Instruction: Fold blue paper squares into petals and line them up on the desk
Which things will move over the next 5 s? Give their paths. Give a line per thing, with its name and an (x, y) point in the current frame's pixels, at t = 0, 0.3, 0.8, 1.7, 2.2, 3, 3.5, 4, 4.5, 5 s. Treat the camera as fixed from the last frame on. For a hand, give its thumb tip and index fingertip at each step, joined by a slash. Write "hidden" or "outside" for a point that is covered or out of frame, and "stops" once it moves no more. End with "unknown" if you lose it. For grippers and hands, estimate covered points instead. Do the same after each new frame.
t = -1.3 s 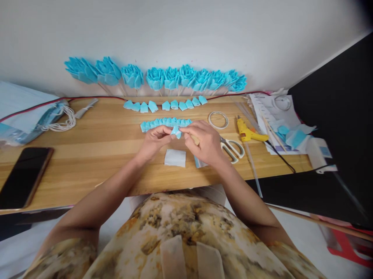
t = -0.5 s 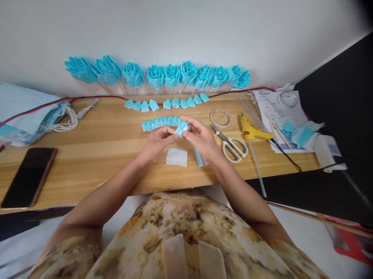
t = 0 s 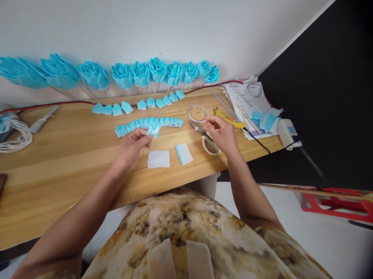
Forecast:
folded blue paper petal: (153, 132) (154, 131) (154, 132) (162, 142) (161, 142) (160, 146) (160, 144) (159, 144) (157, 131) (156, 128)
left hand: (152, 138)/(148, 139) (153, 137)/(148, 140) (153, 137)/(149, 140) (163, 146)/(159, 148) (162, 146)/(160, 148) (161, 148)/(158, 149) (159, 148)/(158, 149) (158, 141)/(156, 148) (151, 131)/(149, 141) (153, 133)/(151, 135)
right hand: (204, 125)/(201, 121) (198, 132)/(196, 131) (203, 126)/(201, 128) (167, 140)/(160, 143) (166, 141)/(161, 145) (164, 142)/(158, 144) (165, 143)/(159, 145) (165, 144)/(157, 146) (160, 139)/(158, 122) (156, 135)/(154, 114)

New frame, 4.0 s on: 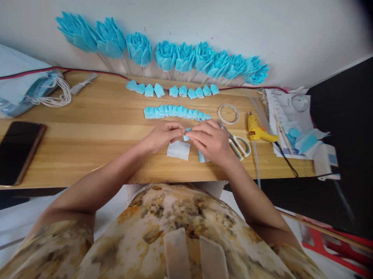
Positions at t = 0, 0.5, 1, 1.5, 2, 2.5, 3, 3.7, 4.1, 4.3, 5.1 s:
folded blue paper petal: (187, 135) (188, 120) (188, 117) (187, 119) (187, 125) (186, 127) (188, 125) (187, 120) (184, 127) (181, 131) (182, 130)
left hand: (188, 131)/(182, 138) (184, 119)/(178, 129) (185, 122)/(181, 123) (184, 122)/(181, 123) (186, 128)/(180, 130) (184, 125)/(179, 128) (184, 121)/(178, 134) (186, 126)/(179, 129) (185, 119)/(181, 124) (183, 124)/(180, 127) (183, 116)/(181, 125)
right hand: (193, 136)/(184, 136) (189, 130)/(189, 112) (185, 125)/(188, 103) (188, 126)/(186, 108) (187, 128)/(183, 112) (188, 127)/(184, 113) (191, 124)/(188, 112) (188, 126)/(185, 112) (184, 133)/(181, 114) (182, 136)/(178, 117) (183, 130)/(181, 116)

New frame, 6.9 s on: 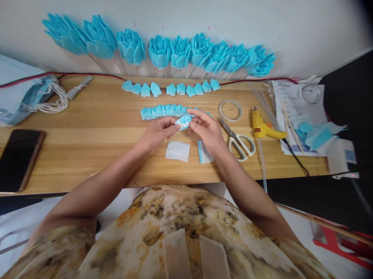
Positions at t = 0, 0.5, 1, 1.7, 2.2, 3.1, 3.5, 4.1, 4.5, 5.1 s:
left hand: (182, 126)/(176, 130) (179, 123)/(173, 130) (180, 125)/(179, 130) (180, 127)/(180, 128) (177, 129)/(179, 131) (176, 130)/(179, 132) (178, 118)/(174, 115) (184, 131)/(175, 132) (180, 128)/(174, 132) (179, 127)/(180, 129)
right hand: (189, 123)/(186, 111) (186, 125)/(189, 131) (187, 125)/(191, 130) (185, 129)/(189, 133) (185, 130)/(188, 135) (184, 130)/(188, 135) (188, 125)/(189, 128) (183, 130)/(189, 134) (184, 128)/(186, 134) (187, 126)/(192, 132)

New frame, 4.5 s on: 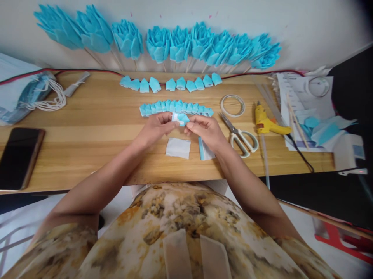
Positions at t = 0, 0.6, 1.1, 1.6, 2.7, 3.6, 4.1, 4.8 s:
folded blue paper petal: (181, 119) (186, 117) (185, 119) (185, 120) (183, 113) (175, 104) (182, 108) (184, 110)
left hand: (180, 124)/(174, 128) (180, 123)/(180, 125) (180, 125)/(180, 126) (179, 124)/(181, 126) (122, 125)/(118, 131) (170, 105)/(165, 112) (172, 109)/(170, 115) (177, 118)/(178, 119)
right hand: (185, 124)/(186, 130) (187, 122)/(193, 128) (185, 125)/(188, 130) (186, 125)/(188, 130) (187, 120)/(189, 124) (191, 103)/(180, 106) (183, 114)/(188, 122) (182, 118)/(191, 124)

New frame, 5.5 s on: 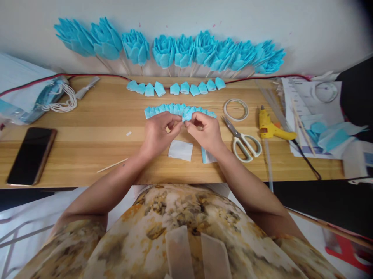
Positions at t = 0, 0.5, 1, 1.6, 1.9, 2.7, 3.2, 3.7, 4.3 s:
left hand: (180, 123)/(182, 125) (180, 123)/(182, 126) (179, 123)/(180, 127) (180, 121)/(175, 123) (181, 122)/(175, 125) (179, 120)/(174, 121) (178, 120)/(180, 123) stops

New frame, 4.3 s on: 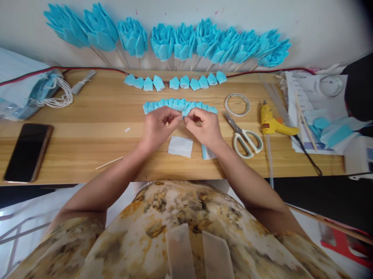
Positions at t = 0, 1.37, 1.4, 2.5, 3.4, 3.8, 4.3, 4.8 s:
small white tape backing scrap: hidden hidden hidden hidden hidden hidden (150, 115) (116, 130)
left hand: (180, 117)/(180, 121) (178, 114)/(178, 120) (179, 115)/(179, 120) (120, 115)/(123, 117) (112, 118)/(119, 120) (163, 121)/(164, 121) (146, 117)/(150, 115) (113, 123)/(118, 125)

